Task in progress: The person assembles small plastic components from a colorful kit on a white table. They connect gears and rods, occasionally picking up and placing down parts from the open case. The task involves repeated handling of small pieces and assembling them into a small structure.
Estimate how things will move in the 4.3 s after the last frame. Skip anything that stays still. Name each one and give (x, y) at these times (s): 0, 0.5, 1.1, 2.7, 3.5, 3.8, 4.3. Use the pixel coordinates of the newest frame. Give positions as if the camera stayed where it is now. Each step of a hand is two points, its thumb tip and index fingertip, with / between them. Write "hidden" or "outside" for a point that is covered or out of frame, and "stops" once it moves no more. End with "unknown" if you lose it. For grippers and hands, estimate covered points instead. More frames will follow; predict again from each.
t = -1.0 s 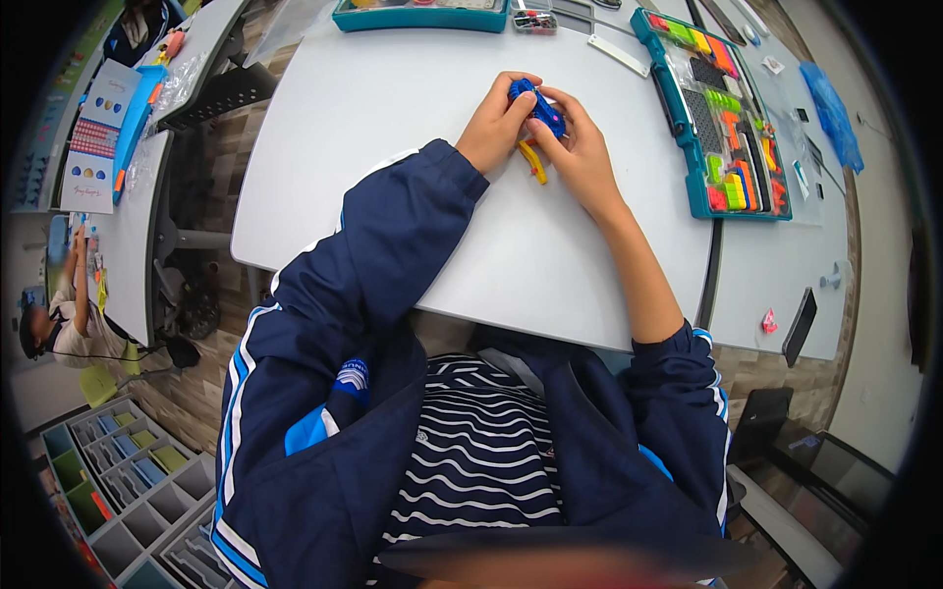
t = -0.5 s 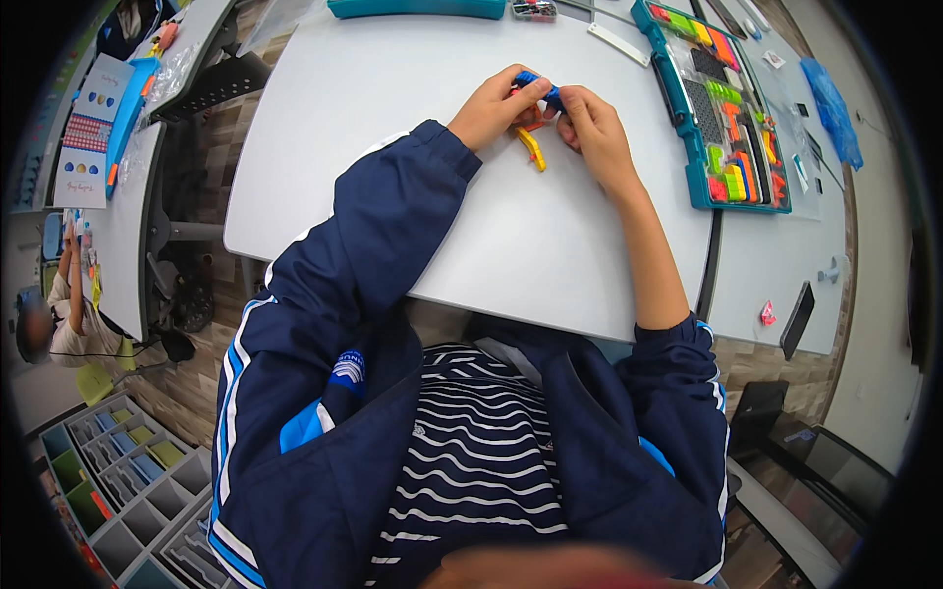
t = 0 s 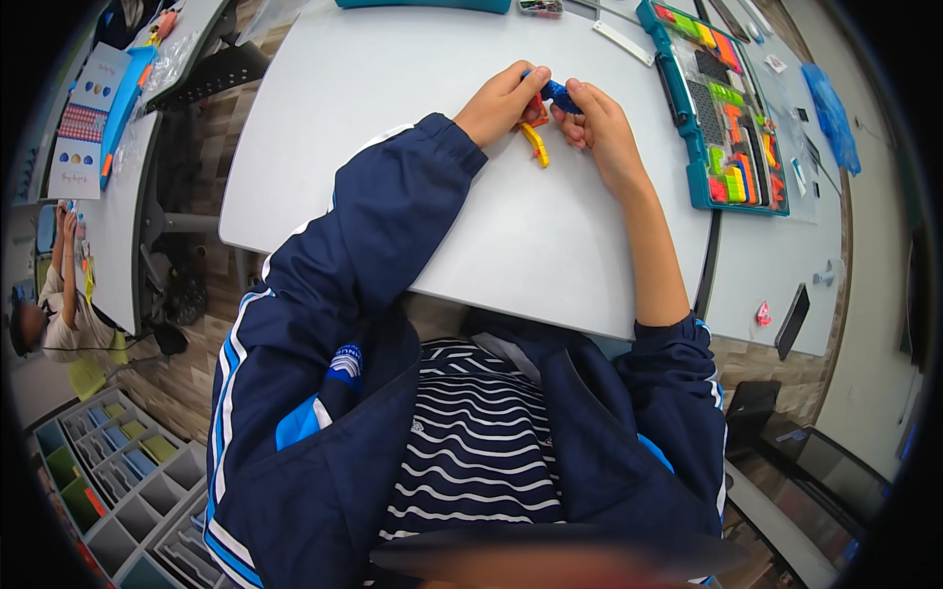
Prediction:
blue gear assembly with orange loop: (551, 91) (544, 91) (557, 95) (507, 67) (509, 82) stops
yellow bent plastic beam: (535, 143) (535, 143) (535, 143) (537, 125) (548, 91) (551, 83) (463, 24)
small red connector pin: hidden hidden hidden (554, 110) (562, 94) (565, 89) (574, 37)
small red connector pin: (533, 158) hidden hidden (529, 135) hidden hidden hidden
left hand: (547, 70)/(545, 93) (555, 81)/(552, 92) (553, 86)/(546, 95) (520, 56)/(509, 62) (535, 88)/(512, 55) (552, 97)/(545, 85) (480, 27)/(481, 29)
right hand: (571, 81)/(559, 102) (570, 89)/(560, 102) (560, 94)/(565, 111) (554, 116)/(555, 110) (564, 104)/(567, 101) (568, 97)/(573, 96) (583, 44)/(581, 42)

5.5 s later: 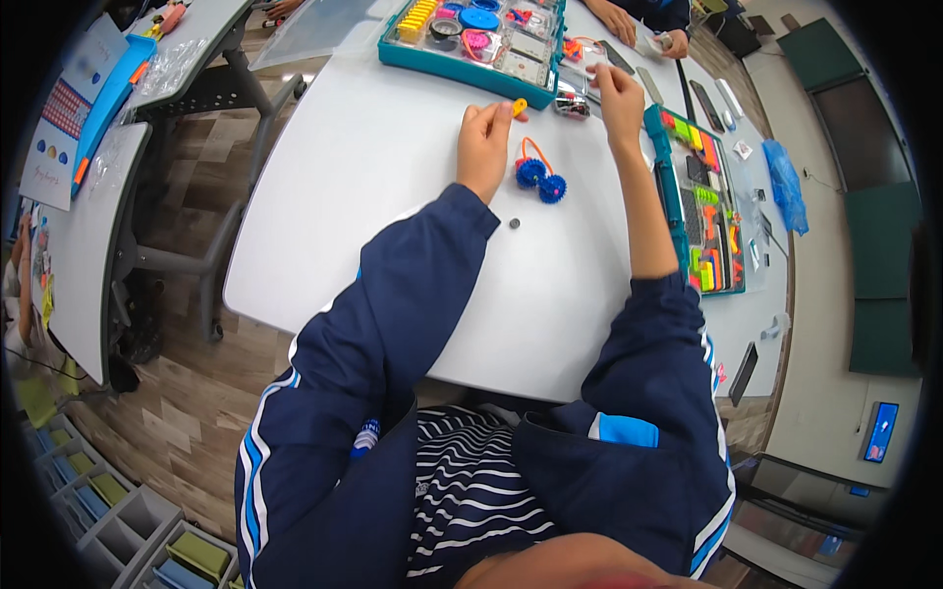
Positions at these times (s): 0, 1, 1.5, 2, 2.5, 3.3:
yellow bent plastic beam: (517, 107) (569, 167) (572, 170) (565, 174) (561, 175) (517, 143)
left hand: (508, 104)/(519, 116) (564, 175)/(564, 162) (561, 176)/(564, 167) (568, 181)/(572, 164) (567, 176)/(568, 164) (514, 136)/(513, 129)
right hand: (598, 65)/(587, 68) (573, 182)/(574, 167) (572, 184)/(574, 174) (583, 178)/(573, 173) (572, 175)/(571, 175) (585, 65)/(585, 63)

